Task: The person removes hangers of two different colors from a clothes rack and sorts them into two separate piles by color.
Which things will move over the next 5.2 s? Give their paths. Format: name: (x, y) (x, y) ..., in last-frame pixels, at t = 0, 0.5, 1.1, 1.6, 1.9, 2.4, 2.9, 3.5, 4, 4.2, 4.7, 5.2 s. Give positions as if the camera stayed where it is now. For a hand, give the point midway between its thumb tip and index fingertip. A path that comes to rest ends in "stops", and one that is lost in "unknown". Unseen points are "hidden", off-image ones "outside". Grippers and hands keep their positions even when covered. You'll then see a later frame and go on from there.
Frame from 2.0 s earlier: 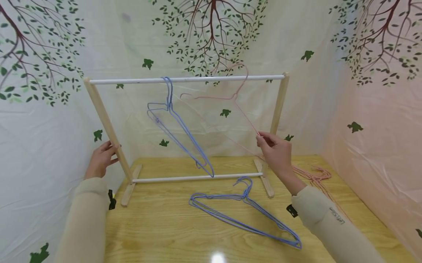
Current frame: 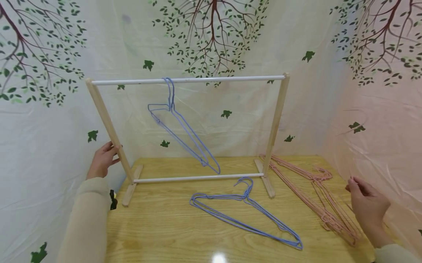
pink wire hanger: (332, 165) (316, 194) stops
blue hanger with small hooks: (182, 134) (182, 134) (182, 134) (182, 134) (182, 134) (182, 134) (182, 131) (189, 124) (207, 121) (215, 126) (235, 150) (239, 185)
right hand: (352, 178) (329, 187) (327, 181) (281, 159) (242, 145) (197, 141) (203, 138) (216, 134) (238, 139) (249, 146) (274, 171) (284, 204)

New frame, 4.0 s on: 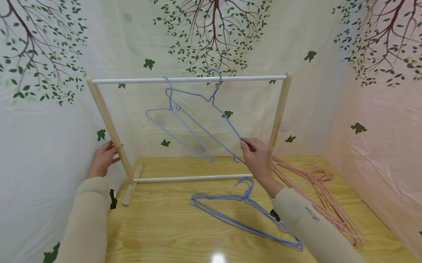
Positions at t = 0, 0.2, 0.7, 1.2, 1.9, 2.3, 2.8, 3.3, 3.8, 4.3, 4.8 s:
blue hanger with small hooks: (210, 122) (218, 127) (239, 151) (244, 187) (236, 214) (224, 220) stops
thin light blue hanger: (177, 129) (177, 129) (177, 129) (177, 129) (177, 129) (177, 129) (177, 129) (177, 129) (176, 130) (175, 122) (187, 122)
right hand: (241, 140) (252, 147) (277, 172) (287, 205) (281, 226) (280, 213) (248, 175) (196, 145) (192, 139) (199, 134) (214, 136)

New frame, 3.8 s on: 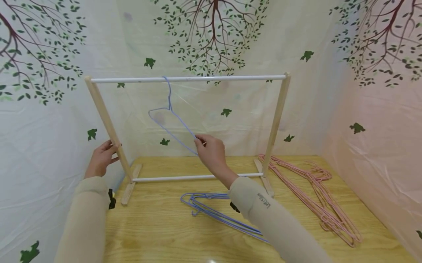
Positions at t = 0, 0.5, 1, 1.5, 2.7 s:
thin light blue hanger: (175, 129) (174, 121) (187, 121) (206, 150) (239, 209)
right hand: (195, 138) (202, 132) (217, 134) (241, 162) (272, 215)

